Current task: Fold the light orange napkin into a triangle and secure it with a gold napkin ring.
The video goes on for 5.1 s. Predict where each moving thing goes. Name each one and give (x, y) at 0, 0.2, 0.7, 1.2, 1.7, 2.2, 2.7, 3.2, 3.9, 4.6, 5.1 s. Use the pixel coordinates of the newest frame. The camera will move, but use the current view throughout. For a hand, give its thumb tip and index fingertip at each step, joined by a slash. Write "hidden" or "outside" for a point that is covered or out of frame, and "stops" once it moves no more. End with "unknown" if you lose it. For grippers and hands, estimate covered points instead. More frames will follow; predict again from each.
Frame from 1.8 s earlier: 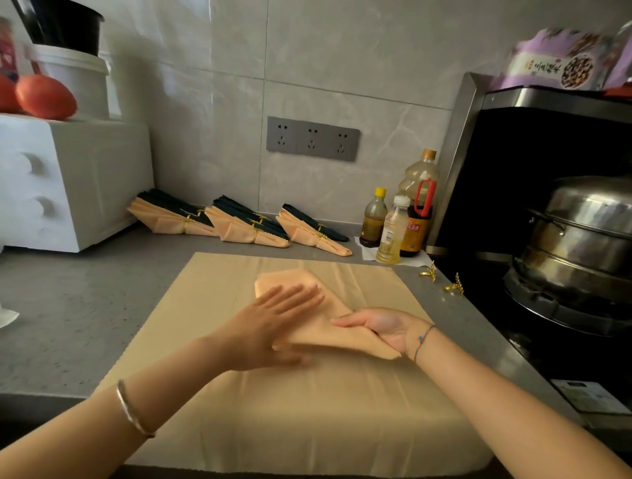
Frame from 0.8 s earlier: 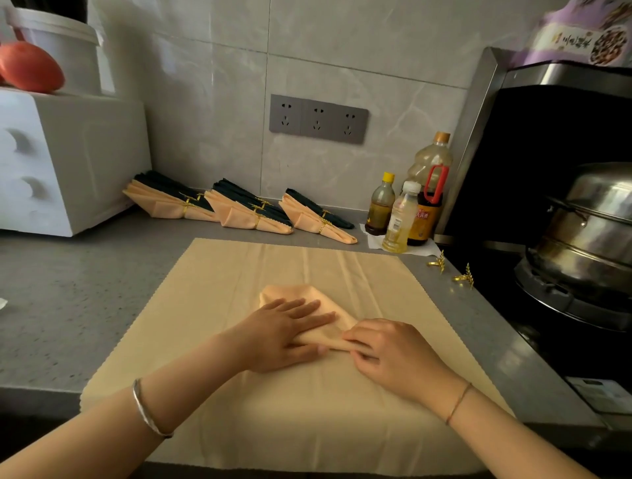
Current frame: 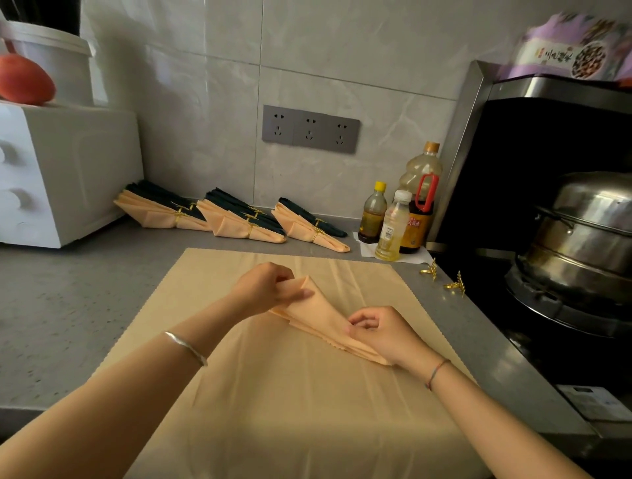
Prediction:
light orange napkin: (321, 318) (322, 318) (325, 321) (349, 312) (367, 290) (357, 280) (349, 302) (331, 310) (334, 305) (302, 297) (305, 230)
gold napkin ring: (455, 285) (455, 285) (455, 285) (455, 285) (462, 282) (453, 282) (388, 304) (356, 310) (336, 303) (326, 296) (328, 235)
left hand: (312, 290)/(291, 297) (316, 284)/(295, 283) (330, 333)/(336, 304) (353, 319)/(356, 297) (369, 289)/(370, 273) (359, 280)/(356, 263) (352, 304)/(351, 287) (346, 320)/(348, 293) (343, 312)/(341, 285) (303, 291)/(302, 259) (257, 230)/(251, 213)
right hand: (343, 329)/(344, 326) (340, 329)/(346, 326) (337, 325)/(351, 316) (365, 307)/(371, 316) (447, 282)/(468, 273) (434, 287)/(441, 275) (376, 324)/(371, 286) (360, 330)/(360, 311) (359, 319)/(363, 317) (311, 309)/(312, 285) (317, 243)/(323, 233)

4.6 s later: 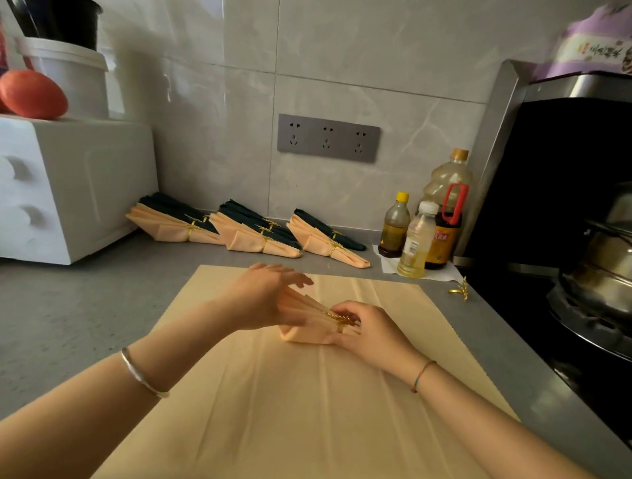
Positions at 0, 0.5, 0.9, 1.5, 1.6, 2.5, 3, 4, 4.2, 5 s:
light orange napkin: (314, 322) (318, 245) (312, 237) (321, 242) stops
light orange napkin: (301, 370) (301, 370) (301, 370) (301, 370) (301, 370) (301, 370) (301, 370) (319, 381) (325, 363) (316, 342)
gold napkin ring: (341, 321) (343, 250) (332, 242) stops
left hand: (316, 316)/(314, 279) (267, 245)/(262, 227) (270, 247)/(265, 231) (288, 306)/(281, 283) (288, 305)/(280, 280) (304, 452)/(313, 366) outside/(332, 435) (194, 412)/(184, 404) (229, 320)/(216, 326) (241, 273)/(239, 272)
right hand: (324, 335)/(325, 308) (331, 259)/(337, 248) (321, 246)/(327, 238) (340, 292)/(341, 279) (341, 303)/(343, 287) (357, 411)/(350, 361) outside/(359, 430) (478, 463)/(483, 460) (421, 337)/(454, 353) (385, 290)/(386, 297)

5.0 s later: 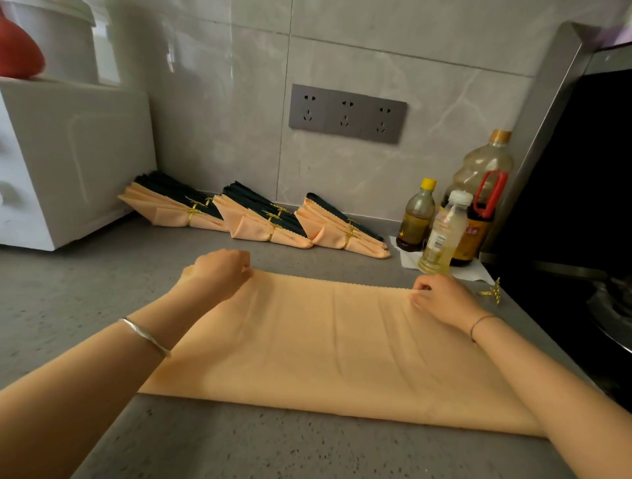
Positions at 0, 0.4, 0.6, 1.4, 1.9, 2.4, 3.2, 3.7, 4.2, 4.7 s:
light orange napkin: (331, 346) (329, 339) (327, 345) (327, 345) (327, 345) (327, 345) (327, 345) (318, 364) (292, 369) (329, 400)
left hand: (249, 267)/(246, 265) (249, 273)/(253, 248) (297, 303)/(308, 287) (283, 349)/(265, 306) (224, 328)/(209, 297) (275, 405)/(300, 365) (215, 339)/(222, 320) (211, 347)/(196, 311) (207, 335)/(163, 287) (233, 368)/(234, 317)
right hand: (413, 293)/(413, 301) (409, 289)/(407, 271) (375, 293)/(368, 274) (361, 353)/(362, 321) (461, 365)/(468, 337) (435, 423)/(402, 373) (386, 383)/(381, 368) (278, 300)/(304, 287) (199, 275)/(199, 276) (298, 376)/(290, 358)

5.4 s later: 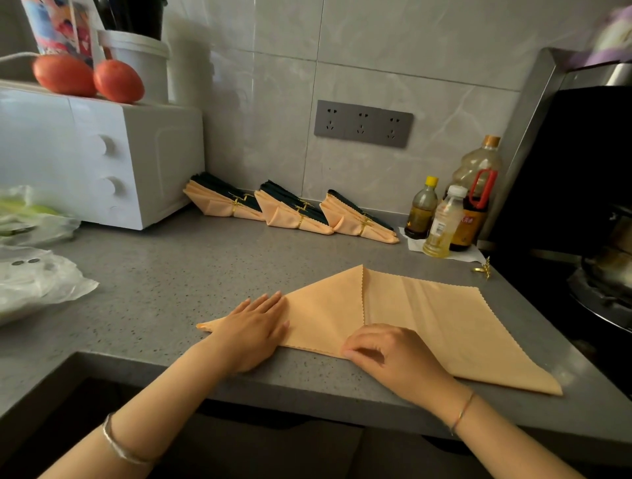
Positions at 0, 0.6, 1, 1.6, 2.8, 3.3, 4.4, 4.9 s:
left hand: (291, 319)/(288, 290) (309, 302)/(307, 279) (308, 302)/(306, 278) (310, 302)/(302, 277) (358, 305)/(358, 286) (378, 317)/(375, 291) (374, 317)/(372, 292) (379, 320)/(376, 295)
right hand: (343, 351)/(338, 353) (336, 292)/(323, 293) (324, 292)/(323, 274) (387, 274)/(394, 255) (414, 347)/(407, 347) (403, 365)/(392, 364) (394, 308)/(389, 287) (498, 389)/(480, 347)

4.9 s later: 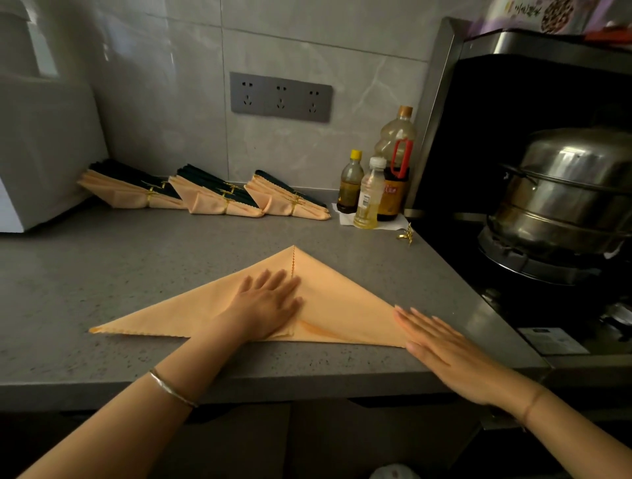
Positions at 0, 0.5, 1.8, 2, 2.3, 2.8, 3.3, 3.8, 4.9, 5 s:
light orange napkin: (301, 301) (301, 301) (277, 297) (278, 297) (276, 298) (274, 295) (268, 292) (268, 292) (291, 325) (292, 327)
left hand: (301, 296)/(300, 272) (307, 334)/(305, 304) (300, 378)/(307, 323) (301, 377)/(308, 318) (299, 371)/(307, 316) (304, 381)/(315, 320) (303, 378)/(314, 320) (304, 376)/(314, 320) (234, 327)/(268, 315) (226, 340)/(259, 323)
right hand: (405, 344)/(392, 308) (353, 350)/(336, 318) (324, 239)/(331, 225) (307, 255)/(314, 243) (304, 257)/(308, 248) (315, 247)/(312, 240) (318, 338)/(300, 311) (340, 301)/(333, 278) (364, 348)/(352, 338) (365, 351)/(351, 339)

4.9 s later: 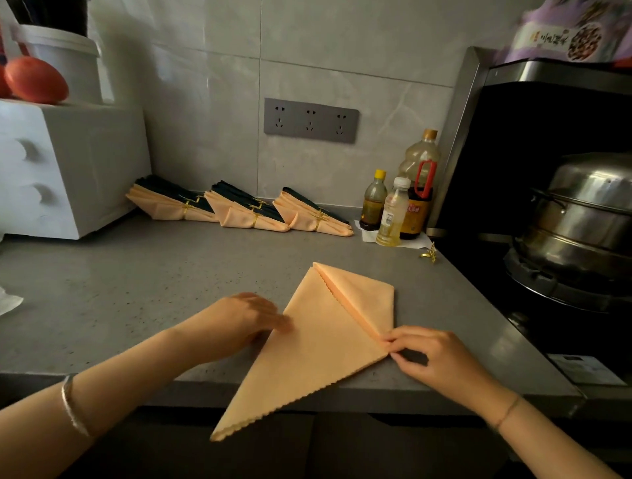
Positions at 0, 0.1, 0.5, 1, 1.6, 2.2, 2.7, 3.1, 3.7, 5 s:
light orange napkin: (321, 336) (321, 338) (324, 337) (335, 303) (341, 317) (337, 318) (335, 314) (332, 308) (332, 308) (328, 297)
left hand: (267, 334)/(299, 325) (259, 347)/(290, 332) (268, 338)/(283, 333) (292, 305)/(291, 308) (279, 285)/(282, 286) (326, 321)/(309, 282) (339, 325)/(316, 291) (327, 316)/(314, 285) (333, 313)/(322, 287) (329, 310)/(337, 293)
right hand: (392, 363)/(379, 353) (392, 366)/(379, 354) (384, 369)/(373, 362) (373, 348)/(380, 352) (370, 287)/(372, 276) (364, 295)/(366, 283) (372, 291)/(370, 287) (326, 300)/(315, 284) (342, 282)/(336, 266) (359, 297)/(364, 299)

